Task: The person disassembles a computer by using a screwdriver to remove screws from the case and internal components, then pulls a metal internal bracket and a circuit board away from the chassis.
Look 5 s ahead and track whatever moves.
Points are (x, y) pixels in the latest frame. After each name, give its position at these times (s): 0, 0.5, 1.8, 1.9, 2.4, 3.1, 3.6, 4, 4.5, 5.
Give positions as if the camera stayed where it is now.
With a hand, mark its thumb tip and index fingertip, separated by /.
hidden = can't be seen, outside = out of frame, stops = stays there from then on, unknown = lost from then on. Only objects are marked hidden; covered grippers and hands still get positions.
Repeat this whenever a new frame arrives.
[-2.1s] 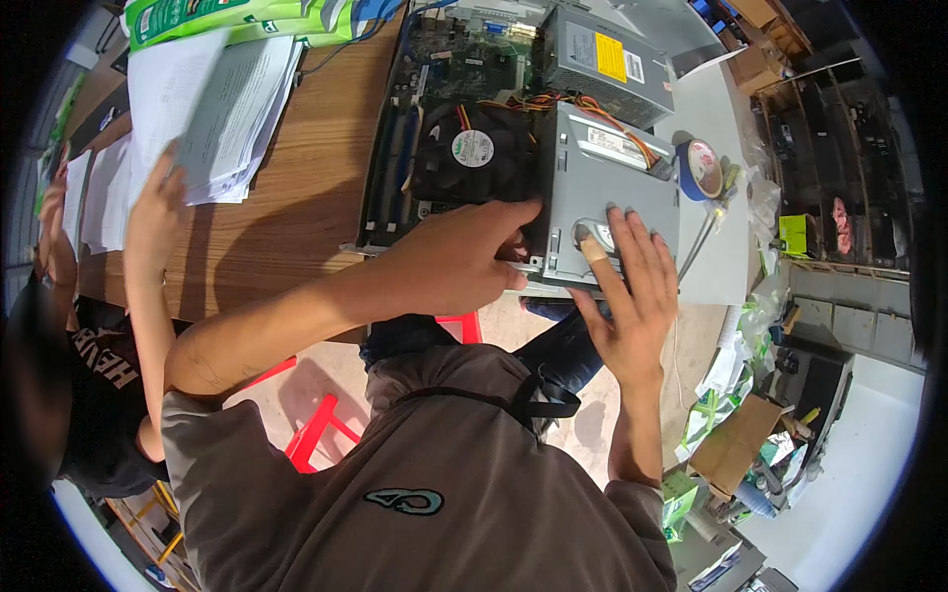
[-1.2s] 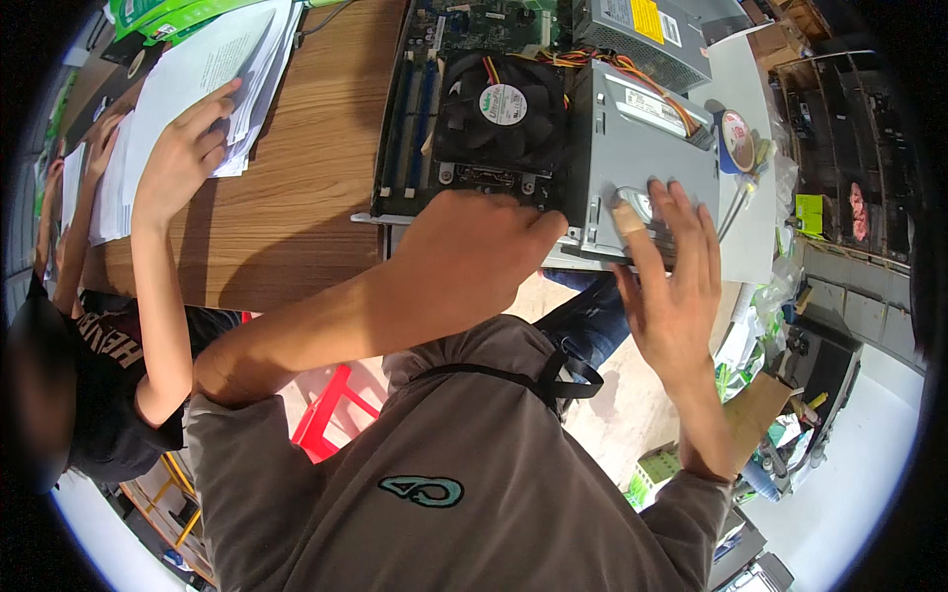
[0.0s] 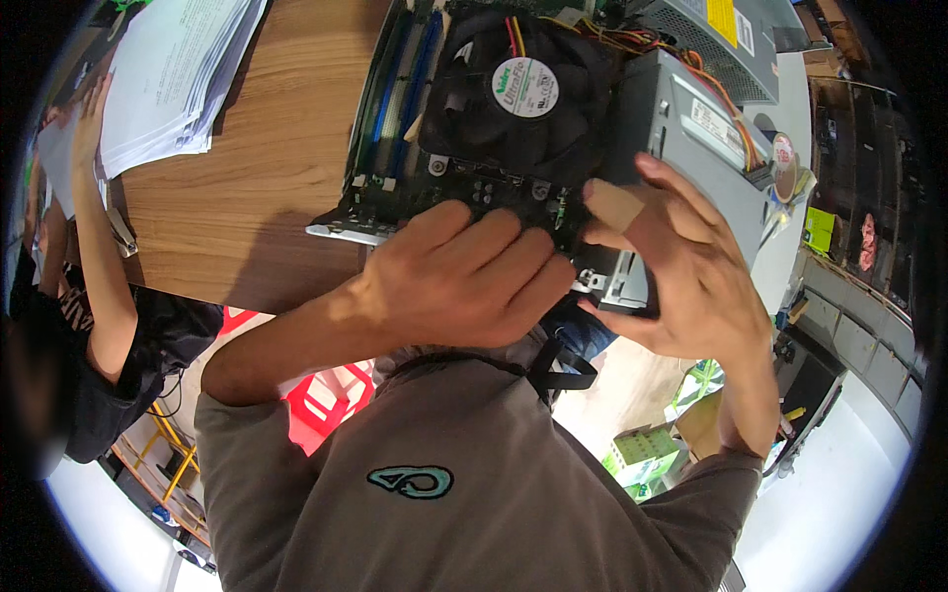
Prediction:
grey optical drive in metal cage: (689, 170) (692, 174) (696, 168) (701, 181) (699, 176) (697, 167) (697, 171) (695, 167) (694, 164) (684, 194)
left hand: (521, 268)/(513, 273) (522, 267)/(512, 274) (532, 257)/(503, 279) (538, 260)/(509, 275) (533, 262)/(513, 268) (534, 257)/(509, 274) (536, 259)/(503, 280) (531, 258)/(532, 258) (538, 267)/(560, 261) (504, 277)/(519, 249)
right hand: (599, 300)/(591, 227) (595, 297)/(591, 234) (605, 306)/(577, 234) (619, 317)/(602, 262) (617, 308)/(615, 240) (608, 310)/(579, 228) (608, 308)/(584, 245) (598, 299)/(569, 231) (593, 304)/(571, 233) (676, 290)/(723, 210)

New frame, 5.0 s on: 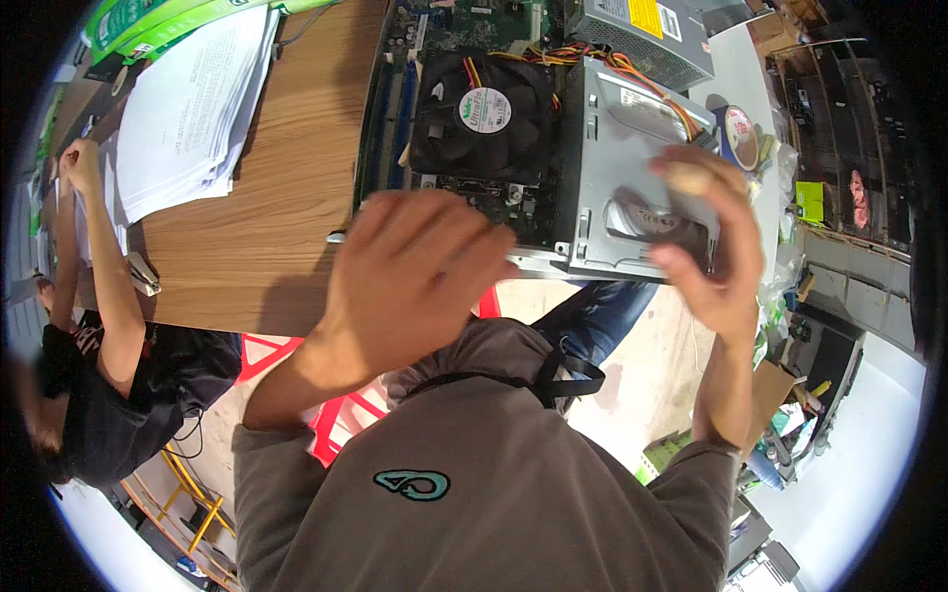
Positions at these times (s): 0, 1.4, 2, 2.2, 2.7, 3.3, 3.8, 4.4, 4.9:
left hand: (491, 270)/(496, 240) (656, 158)/(676, 104) (648, 182)/(671, 120) (652, 166)/(658, 110) (645, 144)/(622, 100) (656, 131)/(633, 80) (471, 234)/(437, 188) (387, 232)/(358, 210) (385, 227)/(357, 211)
right hand: (645, 256)/(664, 172) (746, 246)/(775, 228) (755, 217)/(768, 211) (752, 216)/(764, 210) (754, 221)/(765, 210) (754, 221)/(764, 210) (754, 218)/(760, 209) (642, 268)/(699, 248) (648, 262)/(705, 239)

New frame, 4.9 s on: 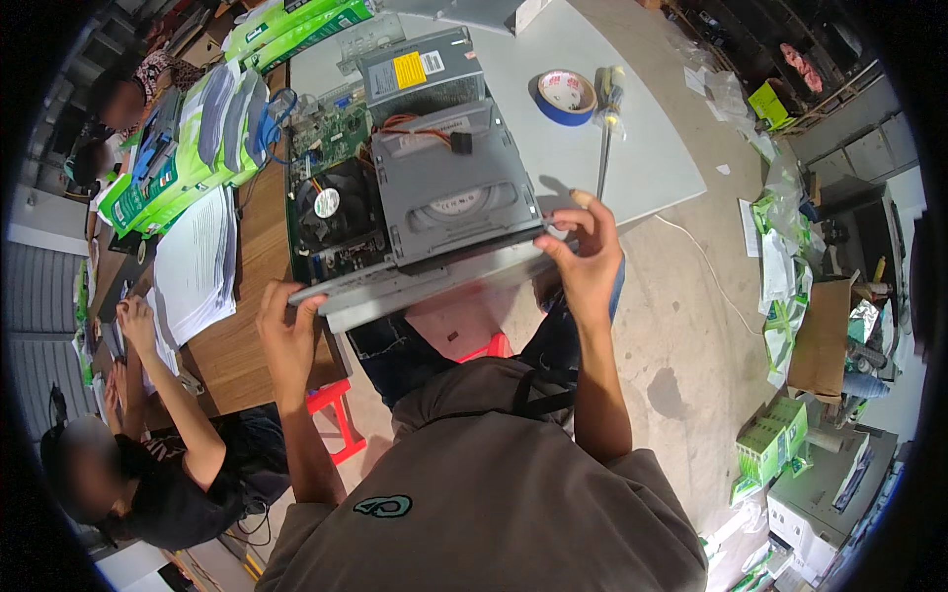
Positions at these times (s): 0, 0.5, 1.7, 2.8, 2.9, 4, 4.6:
grey optical drive in metal cage: (452, 185) (452, 185) (440, 195) (374, 197) (370, 190) (449, 181) (449, 181)
left hand: (320, 295)/(302, 291) (429, 271)/(402, 230) (417, 253)/(412, 215) (382, 270)/(364, 229) (379, 276)/(358, 234) (521, 185)/(520, 151) (536, 196)/(537, 159)
right hand: (532, 242)/(573, 193) (560, 216)/(576, 180) (557, 234)/(582, 197) (570, 261)/(587, 245) (573, 259)/(589, 243) (645, 257)/(647, 252) (567, 85)/(563, 81)

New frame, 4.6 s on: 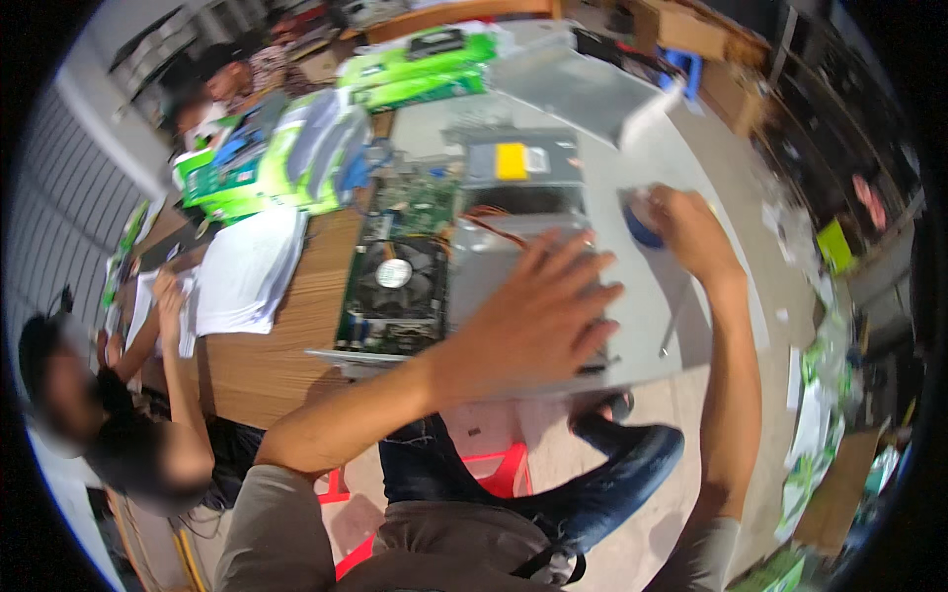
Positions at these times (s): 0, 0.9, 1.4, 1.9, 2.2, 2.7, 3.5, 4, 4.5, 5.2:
long screwdriver with plastic-wrapped handle: (680, 303) (680, 303) (680, 303) (680, 303) (690, 266) (667, 521) (626, 538) (622, 543) (589, 538) (552, 513)
small silver screw: hidden hidden hidden hidden hidden hidden (606, 433) (606, 436) (591, 428) (580, 398)
left hand: (607, 330)/(618, 291) (629, 331)/(623, 295) (609, 485)/(642, 468) (572, 447)/(573, 440) (557, 460)/(554, 450) (585, 446)/(584, 441) (596, 433)/(602, 435) (595, 437)/(598, 432) (577, 424)/(585, 424) (566, 394)/(600, 401)
right hand: (662, 215)/(659, 209) (672, 201)/(676, 200) (616, 466)/(641, 447) (663, 412)/(663, 403) (702, 233)/(731, 228) (656, 557)/(740, 538) (599, 586)/(660, 590) (596, 585)/outside (558, 580)/outside (553, 569)/(545, 537)

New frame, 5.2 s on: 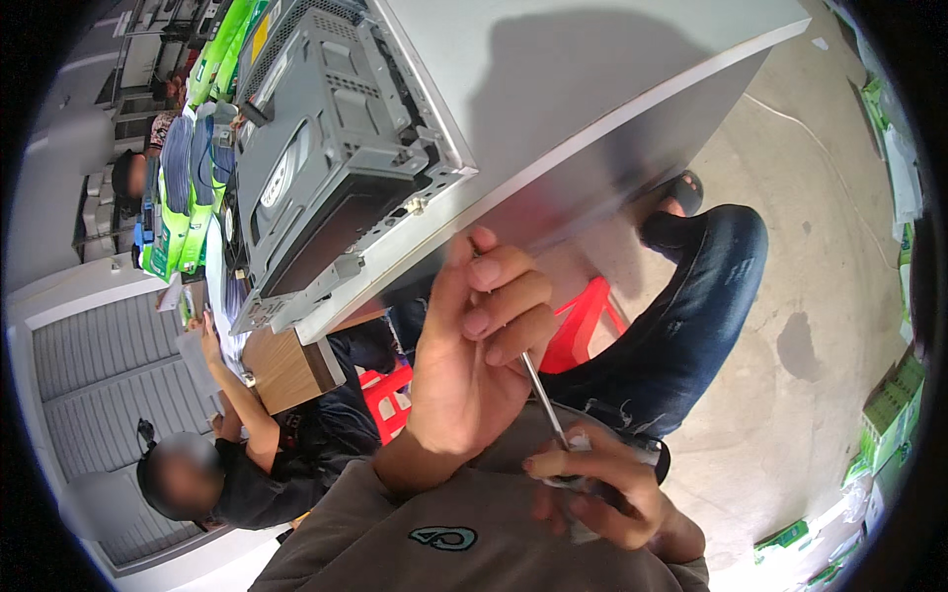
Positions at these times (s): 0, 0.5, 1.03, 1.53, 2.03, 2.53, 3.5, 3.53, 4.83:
long screwdriver with plastic-wrapped handle: (551, 417) (502, 392) (488, 394) (488, 395) (483, 390) (481, 383) (482, 382) (484, 381) (471, 379)
small silver screw: (469, 235) (423, 207) (410, 196) (394, 201) (391, 196) (394, 185) (404, 179) (406, 180) (399, 172)
left hand: (435, 242)/(479, 230) (400, 224)/(434, 183) (389, 227)/(428, 182) (385, 237)/(429, 189) (384, 238)/(423, 185) (412, 253)/(450, 201) (410, 266)/(447, 221) (412, 275)/(449, 229) (431, 287)/(464, 260)
right hand: (573, 502)/(531, 466) (537, 493)/(550, 408) (536, 493)/(543, 408) (536, 507)/(556, 412) (532, 505)/(544, 404) (540, 499)/(547, 380) (516, 521)/(566, 402) (518, 526)/(565, 402) (511, 516)/(569, 395)

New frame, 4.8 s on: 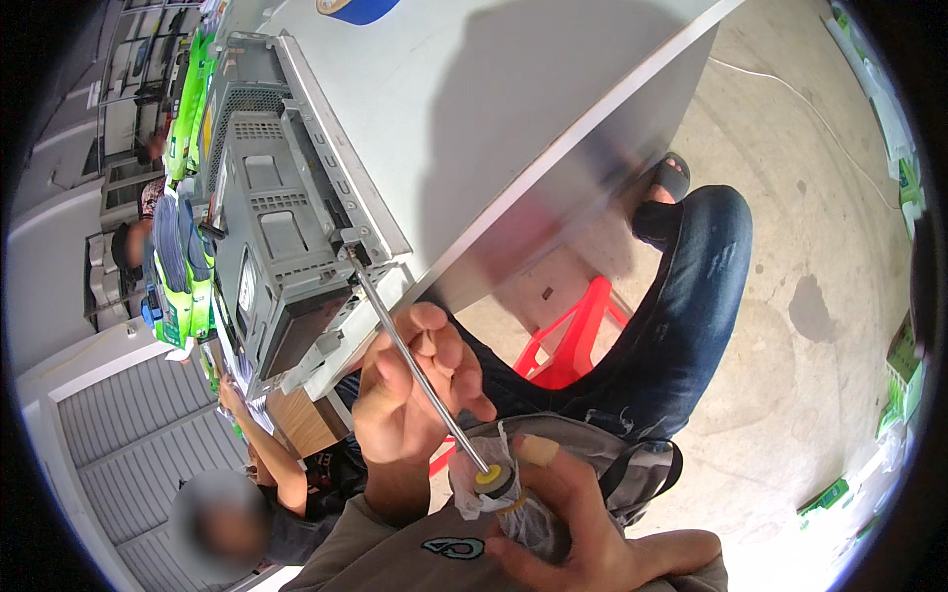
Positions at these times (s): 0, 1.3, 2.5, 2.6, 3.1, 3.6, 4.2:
grey optical drive in metal cage: (274, 252) (274, 252) (276, 220) stops
long screwdriver with plastic-wrapped handle: (452, 426) (450, 432) (436, 426) (435, 427) (442, 417) (436, 419) (432, 415)
left hand: (389, 365)/(420, 329) (358, 359)/(401, 321) (343, 302)/(329, 239) (345, 303)/(331, 237) (338, 301)/(333, 237) (337, 291)/(330, 222) (343, 304)/(319, 216)
right hand: (502, 542)/(533, 441) (508, 550)/(541, 436) (508, 555)/(532, 468) (506, 555)/(529, 463) (511, 525)/(542, 435) (503, 526)/(512, 445) (493, 524)/(495, 440)

